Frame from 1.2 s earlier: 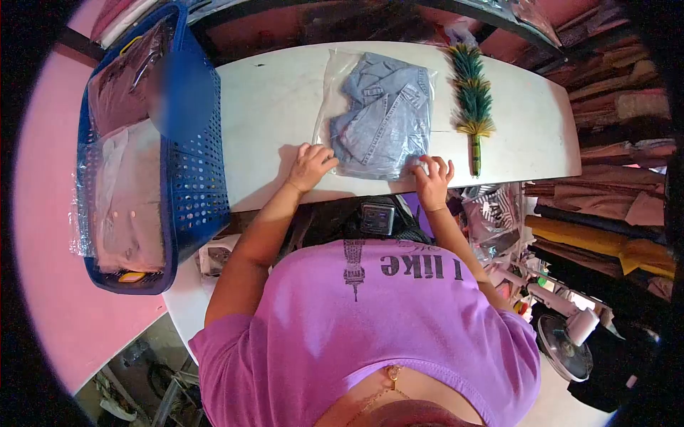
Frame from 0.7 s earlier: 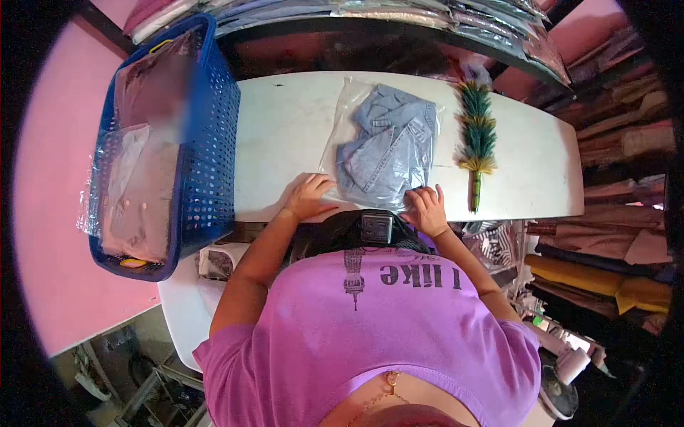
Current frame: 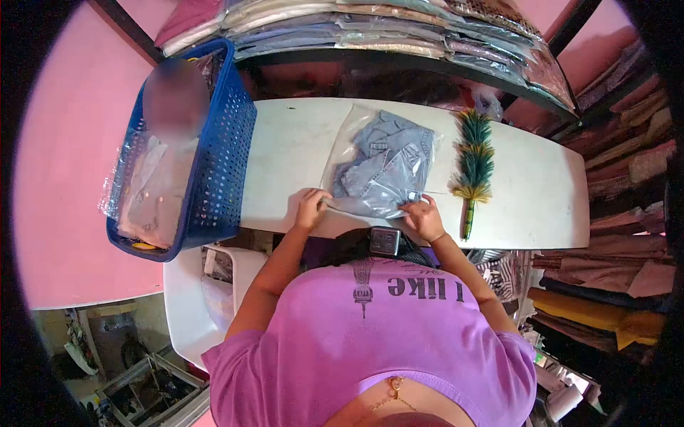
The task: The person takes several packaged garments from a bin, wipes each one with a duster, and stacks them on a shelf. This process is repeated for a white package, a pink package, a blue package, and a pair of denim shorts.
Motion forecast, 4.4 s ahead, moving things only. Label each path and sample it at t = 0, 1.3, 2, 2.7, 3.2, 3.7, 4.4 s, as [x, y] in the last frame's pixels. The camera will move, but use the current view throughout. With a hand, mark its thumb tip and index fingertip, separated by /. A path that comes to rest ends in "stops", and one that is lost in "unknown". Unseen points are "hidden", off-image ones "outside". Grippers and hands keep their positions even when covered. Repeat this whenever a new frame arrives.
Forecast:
denim shorts in clear plastic bag: [382, 163] [377, 183] [370, 169] [347, 94] outside outside outside
left hand: [326, 203]/[328, 195] [342, 159]/[339, 146] [312, 155]/[305, 135] [270, 77]/[261, 58] unknown
right hand: [408, 214]/[404, 209] [415, 157]/[412, 149] [419, 135]/[411, 133] [416, 55]/[403, 51] outside outside outside

